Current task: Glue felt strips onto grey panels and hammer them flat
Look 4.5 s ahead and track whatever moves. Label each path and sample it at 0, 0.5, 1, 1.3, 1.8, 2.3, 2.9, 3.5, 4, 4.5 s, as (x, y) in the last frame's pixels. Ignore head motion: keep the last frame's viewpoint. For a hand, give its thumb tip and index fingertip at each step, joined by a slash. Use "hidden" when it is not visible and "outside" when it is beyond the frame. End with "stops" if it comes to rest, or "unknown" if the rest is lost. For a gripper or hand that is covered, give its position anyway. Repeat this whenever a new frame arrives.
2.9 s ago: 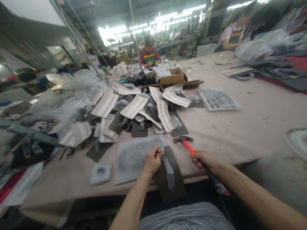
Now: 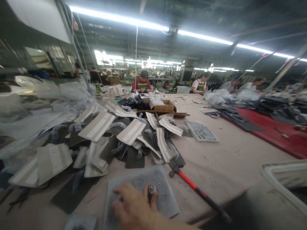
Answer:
red-handled claw hammer: (196, 188) (196, 188) (196, 188) (196, 188) (196, 188) (193, 185) (190, 183) (201, 210) (202, 213) (204, 184)
small metal punch tool: (152, 190) (154, 184) (150, 187) (143, 188) (156, 180) (156, 179) (156, 180) (156, 179) (157, 180) (161, 183)
grey panel with wrapped handle: (175, 155) (179, 150) (183, 146) (174, 198) (169, 216) (172, 217) stops
left hand: (152, 189)/(155, 187) (157, 189)/(155, 182) (155, 189)/(153, 183) (147, 187)/(142, 184) (159, 179)/(156, 176) (160, 179)/(158, 177) (159, 179)/(157, 177) (159, 178)/(158, 177) (160, 180)/(159, 179) (164, 186)/(165, 181)

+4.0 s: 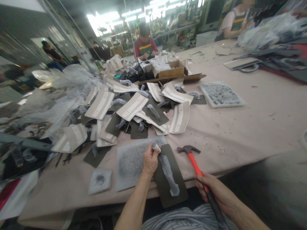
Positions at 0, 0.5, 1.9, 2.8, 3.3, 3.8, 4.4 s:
red-handled claw hammer: (200, 175) (201, 154) (200, 158) stops
left hand: (159, 148)/(159, 147) (162, 153)/(164, 149) (159, 147)/(156, 144) (162, 149)/(161, 146) (162, 150)/(162, 150) (163, 151)/(162, 150) (163, 154)/(164, 152)
right hand: (195, 176)/(199, 181) (194, 158)/(197, 167) (167, 182)/(164, 179) (167, 170)/(163, 158) (174, 182)/(169, 167) (171, 179)/(168, 166) (199, 158)/(200, 154)

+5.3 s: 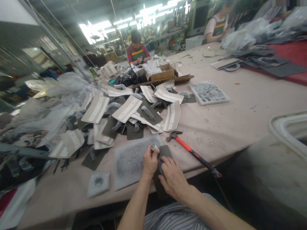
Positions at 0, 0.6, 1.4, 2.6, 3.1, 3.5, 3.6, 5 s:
red-handled claw hammer: (192, 151) (192, 151) (192, 151) (191, 153) (187, 154) (193, 134) (194, 141) hidden
right hand: (162, 175)/(160, 169) (172, 188)/(166, 174) (159, 163)/(158, 169) (192, 157)/(191, 156) (181, 156)/(185, 163) (186, 143)/(191, 150) (186, 146)/(189, 153) unknown

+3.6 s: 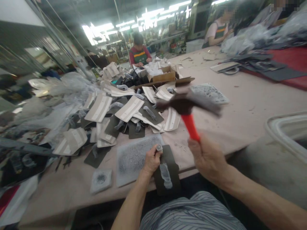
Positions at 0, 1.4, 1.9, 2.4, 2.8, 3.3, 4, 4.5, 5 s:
red-handled claw hammer: (196, 138) hidden (193, 152) (193, 152) (193, 152) (193, 152) (193, 152) (192, 152) (187, 154)
small metal punch tool: (159, 149) hidden (144, 152) (146, 153) (145, 151) (137, 152) (150, 147) (150, 146) (153, 147)
grey panel with wrapped handle: (172, 119) (172, 119) (172, 119) (170, 114) (169, 111) (161, 170) (160, 168) (162, 170) (162, 170)

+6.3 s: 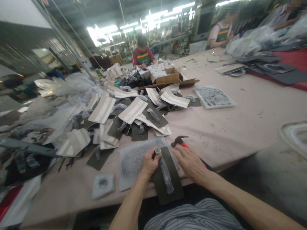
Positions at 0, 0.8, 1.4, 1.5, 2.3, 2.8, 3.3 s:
red-handled claw hammer: (188, 149) (198, 158) (198, 158) (198, 158) (197, 157) (196, 151) (211, 142)
small metal punch tool: (158, 151) (155, 149) (161, 154) (161, 154) (164, 157) stops
grey panel with wrapped handle: (167, 175) (171, 179) (173, 178) (173, 179) (174, 181) stops
left hand: (160, 154)/(161, 153) (159, 150)/(158, 149) (164, 154)/(164, 154) (164, 155)/(165, 154) (165, 160)/(167, 158) stops
right hand: (182, 162)/(173, 154) (167, 168)/(165, 159) (169, 177)/(168, 165) (168, 176)/(168, 164) (192, 159)/(192, 153) (190, 153)/(195, 160) (198, 146)/(199, 153)

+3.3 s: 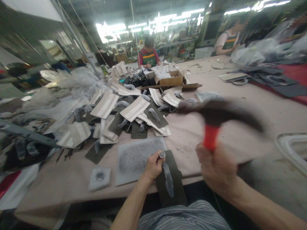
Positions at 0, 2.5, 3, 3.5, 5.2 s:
red-handled claw hammer: (210, 142) (193, 154) stops
small metal punch tool: (162, 156) hidden hidden (145, 151) (144, 151)
grey panel with wrapped handle: (173, 98) (181, 87) (172, 106) (166, 157) (149, 166)
right hand: (197, 146)/(197, 153) (180, 102)/(184, 98) (182, 111)/(179, 116) (178, 160)/(176, 152) (160, 169)/(162, 168)

